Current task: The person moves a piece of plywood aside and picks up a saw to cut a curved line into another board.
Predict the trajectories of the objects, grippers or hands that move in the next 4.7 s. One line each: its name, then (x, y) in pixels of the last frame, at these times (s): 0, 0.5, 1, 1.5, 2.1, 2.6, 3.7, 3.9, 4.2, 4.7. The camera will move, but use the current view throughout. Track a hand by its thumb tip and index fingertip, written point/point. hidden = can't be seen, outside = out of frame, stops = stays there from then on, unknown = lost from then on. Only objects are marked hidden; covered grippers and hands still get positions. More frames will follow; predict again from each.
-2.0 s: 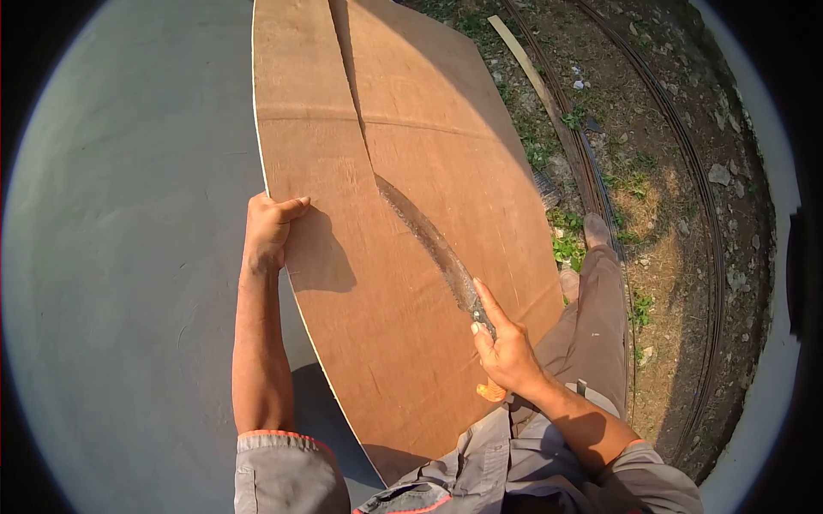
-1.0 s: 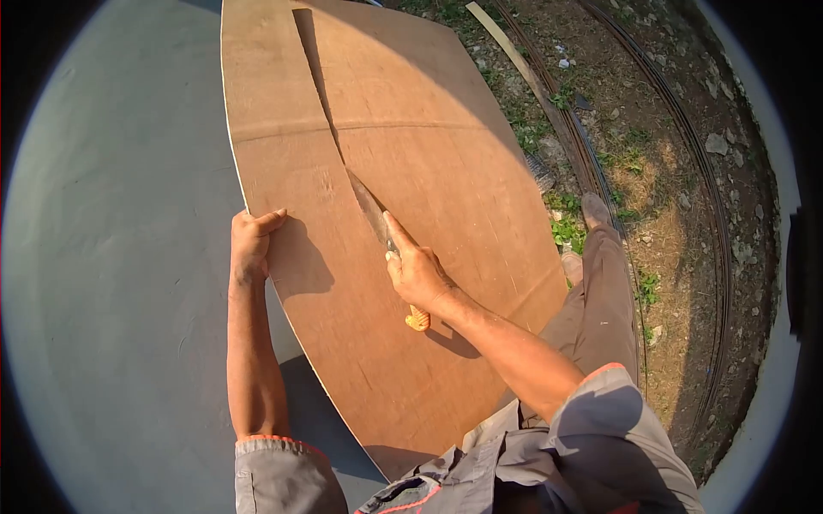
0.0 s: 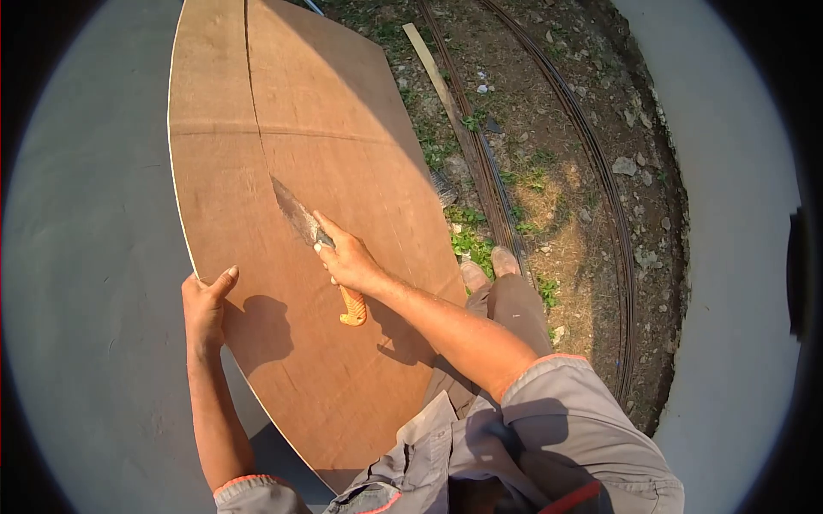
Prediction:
curved hand saw with orange handle: (312, 231) (319, 231) (315, 227) (332, 262) (340, 280) (381, 329) (322, 272) (395, 341) (364, 315) (396, 346)
large brown plywood sheet: (315, 212) (300, 262) (291, 260) (308, 260) (310, 258) (314, 265) (321, 255) (324, 270) stops
right hand: (318, 249)/(321, 211) (326, 254)/(319, 214) (316, 243)/(317, 206) (340, 283)/(341, 240) (349, 305)/(349, 261) (383, 343)/(381, 300) (336, 301)/(336, 259) (399, 360)/(398, 316) (382, 341)/(374, 297) (404, 363)/(400, 322)

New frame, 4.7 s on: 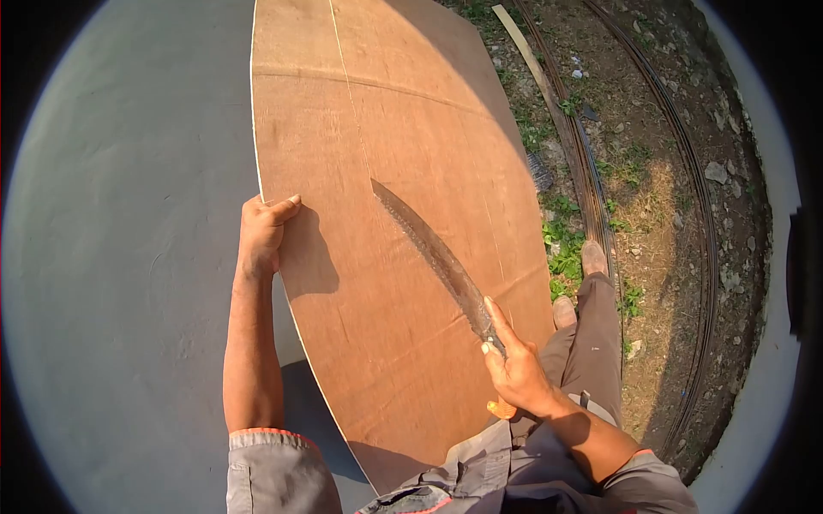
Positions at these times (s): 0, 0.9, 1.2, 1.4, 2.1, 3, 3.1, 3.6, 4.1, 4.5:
curved hand saw with orange handle: (476, 312) (390, 230) (400, 217) (449, 249) (437, 230) (431, 245) (478, 306) (499, 332) (467, 290) (485, 321)
large brown plywood sheet: (401, 221) (407, 201) (399, 194) (400, 209) (420, 225) (425, 226) (424, 235) (428, 240) stops
left hand: (294, 199)/(294, 198) (288, 206)/(287, 206) (290, 209)/(287, 208) (294, 207)/(292, 205) (331, 245)/(330, 241) (328, 243)/(330, 242) (326, 245)/(328, 244) (327, 243)/(330, 244) (331, 240)/(332, 240) (322, 246)/(323, 247)
right hand: (480, 335)/(485, 284) (392, 258)/(401, 213) (408, 251)/(413, 205) (464, 281)/(462, 228) (449, 268)/(456, 218) (448, 284)/(455, 236) (487, 339)/(496, 291) (500, 357)/(513, 311) (478, 320)/(483, 270) (495, 355)/(504, 304)

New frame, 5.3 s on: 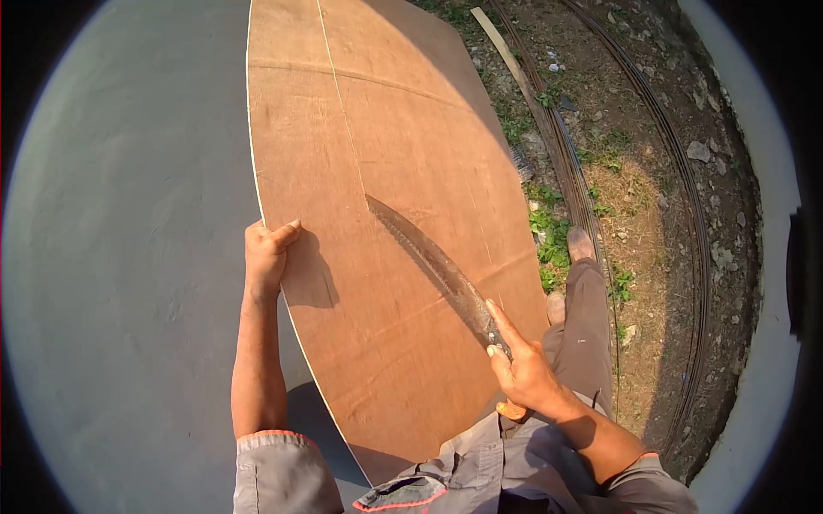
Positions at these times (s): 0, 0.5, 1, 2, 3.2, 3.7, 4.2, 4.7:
curved hand saw with orange handle: (478, 317) (455, 301) (424, 275) (404, 254) (429, 286) (401, 266) (405, 271) (419, 263)
large brown plywood sheet: (392, 225) (397, 229) (400, 219) (393, 225) (396, 231) (395, 232) (400, 235) (369, 255)
left hand: (294, 226)/(295, 228) (298, 225)/(300, 223) (299, 218)/(298, 217) (294, 223)/(294, 224) (301, 214)/(299, 213) (298, 219)/(297, 218) (295, 218)/(294, 220) (309, 301)/(308, 308)
right hand: (486, 342)/(489, 292) (455, 319)/(455, 267) (432, 304)/(433, 254) (413, 280)/(414, 236) (441, 315)/(440, 269) (409, 293)/(412, 250) (415, 295)/(415, 250) (423, 289)/(425, 270)

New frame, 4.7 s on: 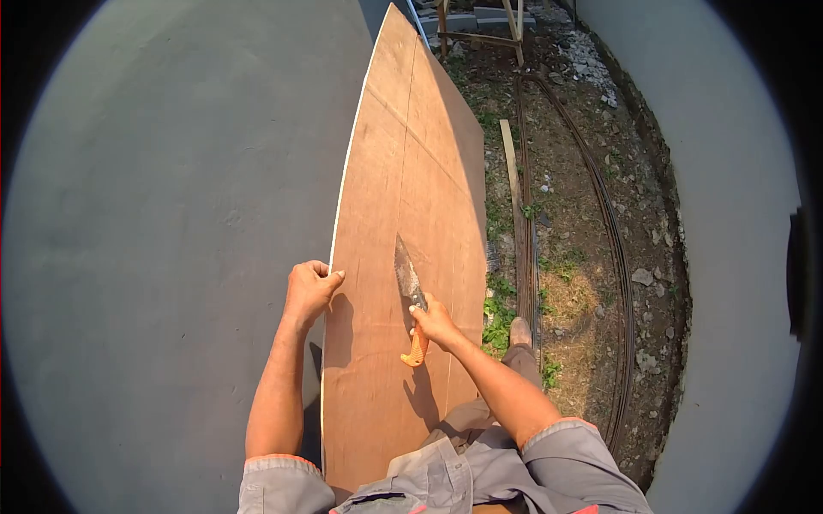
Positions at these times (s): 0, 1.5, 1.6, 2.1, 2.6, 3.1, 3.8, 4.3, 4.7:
curved hand saw with orange handle: (413, 289) (412, 281) (410, 282) (412, 284) (415, 281) (439, 349) (417, 324) (414, 319) (415, 327)
large brown plywood sheet: (403, 257) (371, 332) (369, 334) (370, 336) (378, 309) (396, 310) (403, 311) (414, 317) (411, 321)
left hand: (340, 274)/(333, 281) (345, 332)/(340, 328) (343, 333)/(339, 328) (343, 330)/(341, 325) (347, 331)/(345, 327) (337, 329)/(337, 325) (342, 329)/(342, 319) stops
right hand: (410, 309)/(413, 297) (416, 308)/(421, 311) (414, 309)/(420, 311) (414, 308)/(420, 310) (418, 301)/(420, 301) (445, 377)/(452, 347) (418, 347)/(426, 321) stops

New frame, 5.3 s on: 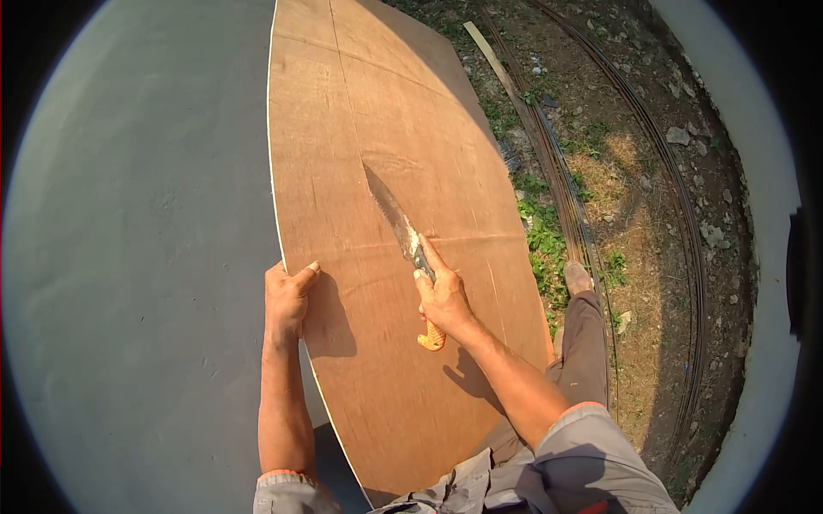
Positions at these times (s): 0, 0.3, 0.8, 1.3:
curved hand saw with orange handle: (413, 247) (411, 238) (398, 232) (402, 241)
right hand: (420, 279)/(424, 242) (417, 267)/(422, 230) (408, 263)/(412, 227) (409, 271)/(416, 232)

